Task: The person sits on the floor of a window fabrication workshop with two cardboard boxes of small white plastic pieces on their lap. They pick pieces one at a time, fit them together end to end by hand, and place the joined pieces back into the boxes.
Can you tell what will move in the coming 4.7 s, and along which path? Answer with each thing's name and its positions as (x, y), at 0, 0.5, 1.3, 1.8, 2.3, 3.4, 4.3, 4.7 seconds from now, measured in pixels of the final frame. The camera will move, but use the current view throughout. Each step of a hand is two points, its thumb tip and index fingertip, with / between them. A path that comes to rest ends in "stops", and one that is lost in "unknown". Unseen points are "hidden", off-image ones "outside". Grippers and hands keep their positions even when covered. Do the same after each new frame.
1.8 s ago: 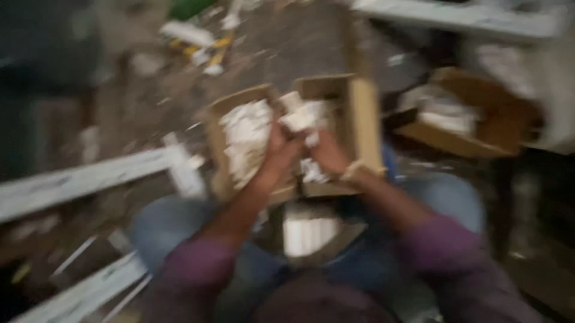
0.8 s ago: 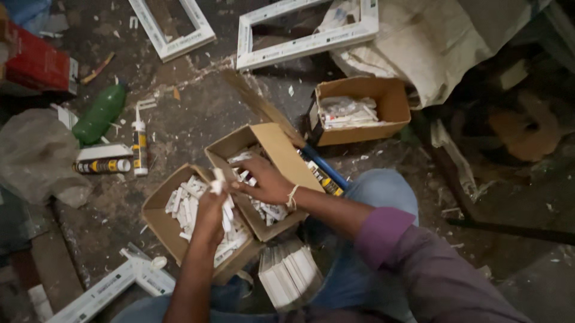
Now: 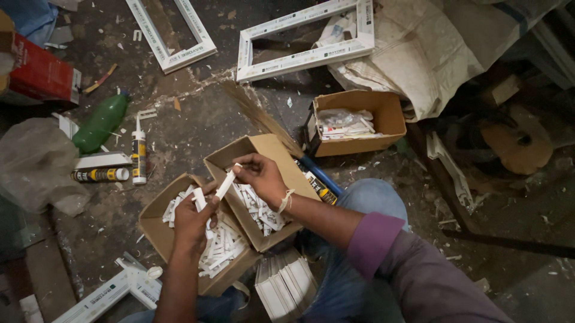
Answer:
white plastic strip: (200, 200) (185, 206) (184, 203) (184, 199) (178, 191) hidden (202, 194) (206, 200)
left hand: (219, 196)/(216, 182) (201, 191)/(196, 181) (198, 186)/(188, 184) (197, 182)/(195, 178) (189, 179)/(191, 177) (217, 181)/(219, 179) (216, 179)/(219, 176) (187, 175)/(197, 167)
right hand: (232, 167)/(231, 158) (229, 175)/(229, 172) (231, 190)/(223, 182) (238, 176)/(230, 175) (236, 164)/(242, 161) (217, 197)/(220, 194) (225, 201)/(223, 185) (225, 188)/(229, 179)

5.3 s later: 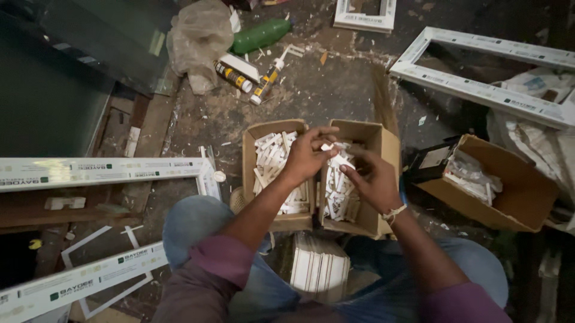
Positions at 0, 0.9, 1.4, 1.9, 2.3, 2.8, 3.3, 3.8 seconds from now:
white plastic strip: (330, 148) (344, 156) (318, 133) hidden hidden hidden hidden hidden
left hand: (338, 149)/(338, 128) (346, 183)/(357, 136) (331, 163)/(339, 103) (303, 153)/(295, 136) (286, 173)/(261, 145) (270, 171)/(266, 166) (305, 178)/(305, 158) (317, 178)/(319, 174)
right hand: (343, 170)/(349, 153) (347, 167)/(346, 163) (355, 170)/(352, 162) (370, 170)/(376, 165) (342, 168)/(364, 167) (335, 163)/(356, 154) (290, 206)/(298, 172) (281, 219)/(290, 210)

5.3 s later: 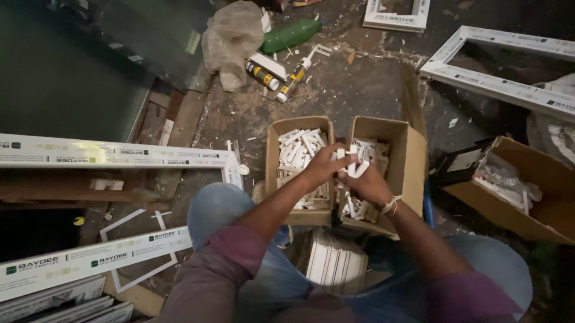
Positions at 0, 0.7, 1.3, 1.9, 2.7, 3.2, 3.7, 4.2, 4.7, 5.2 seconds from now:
white plastic strip: (359, 170) (345, 158) (347, 148) (355, 146) (382, 127) hidden hidden hidden hidden hidden
white plastic strip: hidden hidden hidden hidden (347, 130) (343, 174) (348, 151) (350, 155) (350, 160) (355, 156)
white plastic piece: (340, 154) (327, 139) (327, 140) (335, 128) (331, 141) (344, 158) (327, 139) (333, 144) (335, 155) (331, 149)
left hand: (361, 153)/(360, 152) (346, 143)/(348, 125) (345, 148)/(342, 128) (347, 153)/(349, 133) (356, 146)/(345, 127) (366, 154)/(366, 154) (350, 138)/(346, 132) (354, 146)/(354, 134) (358, 154)/(357, 141) (354, 150)/(354, 134)
right hand: (333, 170)/(335, 170) (341, 155)/(332, 157) (345, 153)/(340, 143) (351, 146)/(349, 134) (393, 138)/(395, 137) (365, 172)/(367, 154) (348, 158)/(347, 154) (348, 165)/(346, 159) (346, 171)/(351, 166) (345, 170)/(361, 168)

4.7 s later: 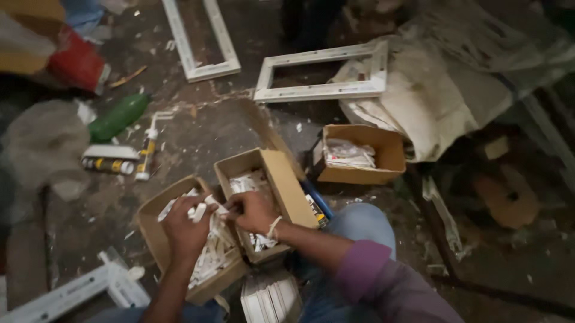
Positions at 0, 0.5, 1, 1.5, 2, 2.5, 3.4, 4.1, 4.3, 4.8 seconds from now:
white plastic strip: (217, 206) (220, 201) (220, 186) (212, 187) (203, 187) (193, 181) (183, 173) (234, 201) stops
white plastic strip: hidden hidden hidden hidden hidden (222, 209) (207, 200) (235, 226) (240, 237) (239, 231)
white plastic piece: (197, 212) (192, 208) (202, 213) (201, 211) (198, 206) (175, 196) (171, 187) (212, 207) (203, 208) (202, 206)
left hand: (217, 200)/(209, 190) (212, 197)/(206, 185) (218, 202)/(212, 196) (220, 201)/(214, 196) (217, 192)/(210, 192) (203, 182)/(209, 187) (194, 177)/(191, 175) (235, 203)/(233, 211) (231, 209)/(228, 221) (228, 206)/(224, 218)
right hand: (221, 216)/(225, 209) (217, 217)/(231, 207) (221, 200)/(224, 194) (221, 200)/(213, 182) (226, 196)/(220, 173) (240, 163)/(238, 154) (235, 171)/(238, 167) (231, 178)/(223, 177) (234, 189)/(225, 182) (239, 194)/(236, 179)

